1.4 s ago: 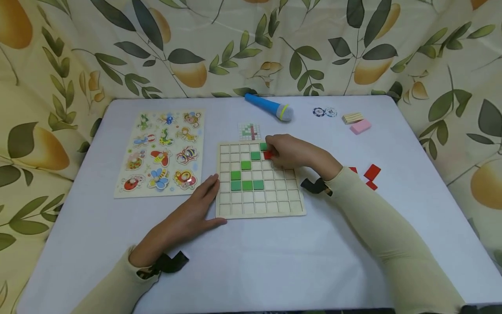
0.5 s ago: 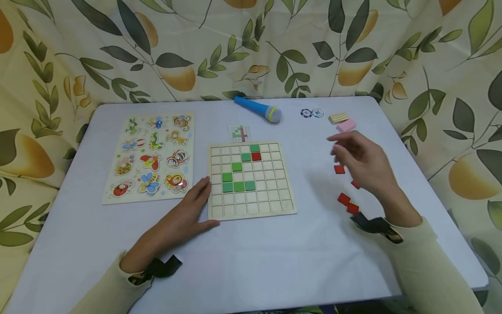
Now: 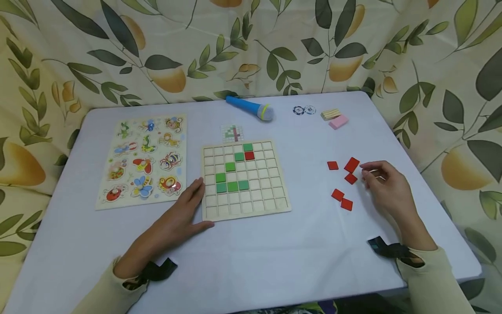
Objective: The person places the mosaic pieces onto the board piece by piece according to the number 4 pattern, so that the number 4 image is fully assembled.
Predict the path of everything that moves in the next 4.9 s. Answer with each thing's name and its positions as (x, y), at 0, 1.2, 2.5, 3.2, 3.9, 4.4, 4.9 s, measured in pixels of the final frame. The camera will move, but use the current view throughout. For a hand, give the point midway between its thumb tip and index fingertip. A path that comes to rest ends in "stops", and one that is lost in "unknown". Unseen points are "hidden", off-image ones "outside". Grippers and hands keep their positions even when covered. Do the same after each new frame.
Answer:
red square mosaic tile: (347, 204) (347, 204) (335, 190) (253, 165) stops
right hand: (370, 170) (361, 181) (343, 194) (262, 168) (262, 170) (343, 180) (345, 197)

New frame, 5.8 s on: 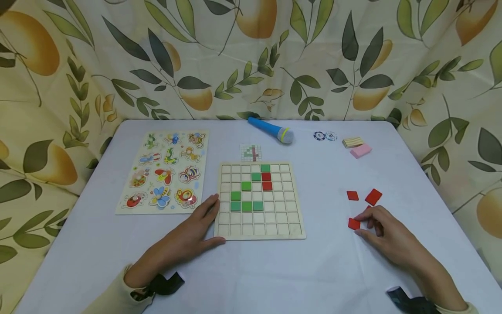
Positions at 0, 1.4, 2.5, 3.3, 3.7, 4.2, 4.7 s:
red square mosaic tile: (354, 224) (352, 222) (266, 195) stops
red square mosaic tile: (352, 195) (352, 195) (352, 195) (352, 195) (351, 195) (352, 195) (335, 198)
right hand: (365, 226) (361, 225) (279, 202) (371, 186) (363, 193) (362, 197) (344, 200)

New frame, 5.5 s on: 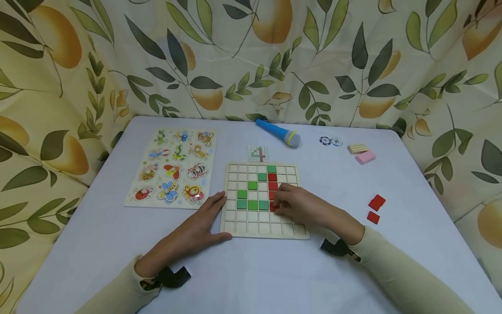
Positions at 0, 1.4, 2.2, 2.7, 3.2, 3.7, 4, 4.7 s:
red square mosaic tile: (373, 217) (374, 214) (353, 210) (284, 217) (275, 216) stops
right hand: (284, 211) (380, 213) (361, 215) (292, 222) (283, 220) (297, 214) (365, 188) (391, 200)

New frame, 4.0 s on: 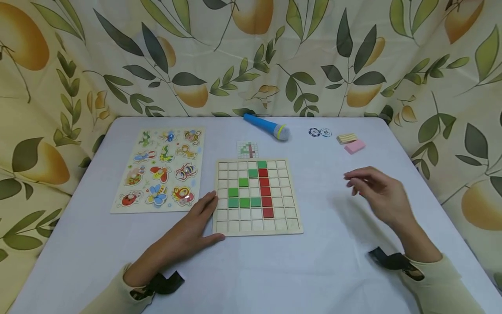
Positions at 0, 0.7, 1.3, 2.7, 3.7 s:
red square mosaic tile: (369, 188) (369, 188) (372, 187) (269, 222) (270, 224)
right hand: (355, 179) (381, 189) (381, 190) (282, 231) (380, 188)

